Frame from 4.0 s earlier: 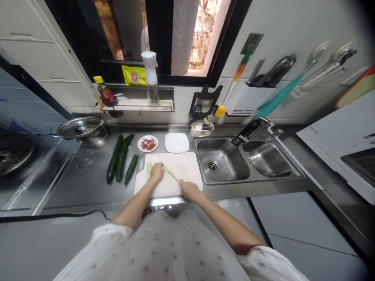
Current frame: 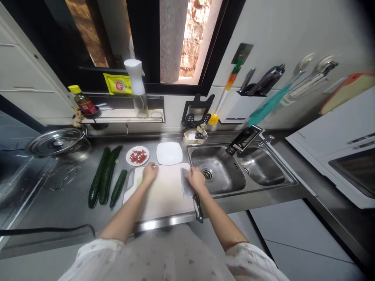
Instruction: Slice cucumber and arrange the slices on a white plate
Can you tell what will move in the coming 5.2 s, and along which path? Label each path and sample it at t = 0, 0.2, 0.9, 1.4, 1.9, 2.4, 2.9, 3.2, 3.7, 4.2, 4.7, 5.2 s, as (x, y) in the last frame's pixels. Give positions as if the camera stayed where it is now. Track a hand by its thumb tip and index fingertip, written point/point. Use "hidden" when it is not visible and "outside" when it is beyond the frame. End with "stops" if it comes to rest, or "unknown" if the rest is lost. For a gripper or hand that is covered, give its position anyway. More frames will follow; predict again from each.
square white plate: (169, 153) (169, 153) (169, 154) (164, 170) (162, 183) (162, 185) (161, 187) stops
thin cucumber slice: (135, 202) (135, 202) (135, 202) (135, 202) (135, 202) (135, 202) (135, 202) (135, 202) (135, 202) (134, 206) (142, 203) (149, 206)
left hand: (156, 167)/(155, 165) (159, 164)/(157, 164) (158, 163)/(159, 165) (151, 184)/(150, 186) (148, 197)/(148, 199) (148, 200)/(148, 201) (148, 203)/(148, 204) (146, 203)/(146, 204) (135, 203)/(132, 201) (135, 202)/(135, 202) (146, 194)/(142, 193) (154, 193)/(150, 192)
right hand: (189, 171)/(190, 170) (186, 163)/(186, 162) (182, 161)/(181, 161) (179, 179)/(179, 180) (177, 192)/(178, 194) (178, 194)/(178, 196) (177, 198)/(178, 199) (178, 198)/(178, 199) (180, 193)/(180, 193) (176, 196)/(175, 193) (163, 190)/(161, 190) (156, 191)/(153, 190)

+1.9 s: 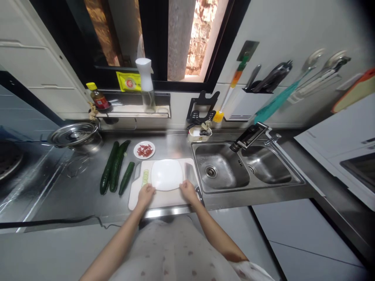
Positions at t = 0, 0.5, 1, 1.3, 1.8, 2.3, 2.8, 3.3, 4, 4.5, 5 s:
thin cucumber slice: (144, 183) (144, 183) (144, 183) (144, 183) (144, 183) (142, 192) (150, 184) (158, 183) (157, 183) (158, 183) (160, 180)
left hand: (154, 188)/(154, 189) (154, 190)/(154, 192) (153, 193)/(153, 194) (152, 193)/(151, 194) (142, 192)/(138, 191) (142, 192)/(141, 192) (153, 182)/(149, 182) (160, 181)/(156, 180) (157, 178)/(158, 179) (160, 180)/(157, 173) (161, 177)/(158, 170)
right hand: (181, 184)/(182, 186) (182, 187)/(182, 189) (181, 190)/(181, 192) (181, 190)/(181, 191) (184, 186)/(184, 185) (180, 188)/(179, 186) (168, 181)/(166, 180) (162, 179)/(159, 178) (163, 179)/(160, 179) (163, 181)/(160, 181) (164, 178)/(163, 181)

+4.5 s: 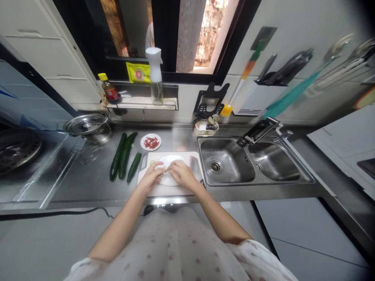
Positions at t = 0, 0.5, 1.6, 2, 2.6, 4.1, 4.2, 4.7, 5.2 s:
thin cucumber slice: (166, 170) (168, 168) (171, 163) (172, 162) stops
left hand: (167, 169)/(164, 163) (168, 166)/(165, 160) (169, 164)/(171, 162) (169, 162)/(171, 160) (170, 161)/(171, 160) (159, 168)/(159, 166) (154, 172)/(152, 170) (151, 176)/(149, 177) (151, 175)/(151, 176)
right hand: (169, 170)/(167, 171) (170, 168)/(170, 171) (174, 165)/(173, 168) (174, 163)/(174, 165) (173, 166)/(173, 165) (178, 167)/(176, 166) stops

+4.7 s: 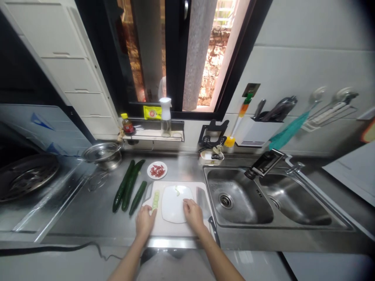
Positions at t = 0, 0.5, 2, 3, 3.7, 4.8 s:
thin cucumber slice: (154, 208) (154, 206) (172, 196) (171, 194) (172, 191) (176, 192)
left hand: (153, 209)/(151, 209) (153, 208)/(153, 209) (171, 191)/(171, 189) (173, 194)/(170, 186) (172, 193)/(172, 185) (172, 192)/(171, 192)
right hand: (185, 203)/(182, 201) (184, 203)/(180, 201) (176, 193)/(173, 196) (174, 196)/(173, 196) (176, 194)/(176, 197) (180, 190)/(176, 191)

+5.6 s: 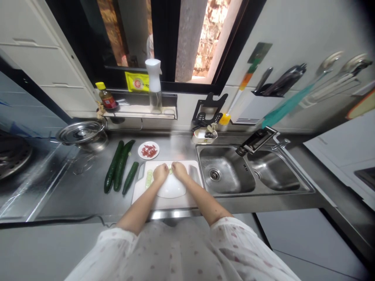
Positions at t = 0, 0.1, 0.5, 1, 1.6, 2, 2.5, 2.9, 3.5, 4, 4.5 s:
right hand: (174, 166)/(173, 168) (174, 166)/(172, 168) (174, 167)/(172, 168) (173, 168)/(173, 170) (173, 169)/(173, 170) (173, 169)/(172, 170) (173, 169)/(172, 171) (174, 170)/(173, 171) (173, 171)/(173, 171) (173, 176)/(172, 176) (174, 174)/(172, 171)

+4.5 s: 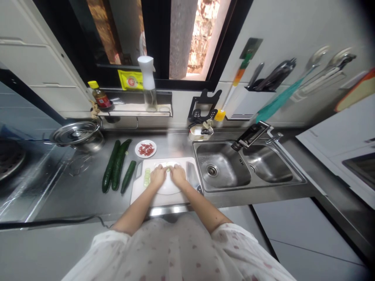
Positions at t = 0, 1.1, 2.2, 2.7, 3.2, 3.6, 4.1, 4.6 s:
thin cucumber slice: hidden (147, 184) (147, 183) (161, 175) (165, 174) (167, 171) stops
left hand: (165, 171)/(169, 168) (142, 188)/(142, 185) (145, 186)/(145, 185) (158, 176)/(156, 174) (165, 174)/(161, 170) (166, 170)/(167, 167) (167, 171)/(164, 162) (168, 170)/(164, 159)
right hand: (172, 170)/(170, 168) (172, 187)/(168, 184) (172, 188)/(167, 186) (170, 175)/(167, 172) (170, 170)/(168, 173) stops

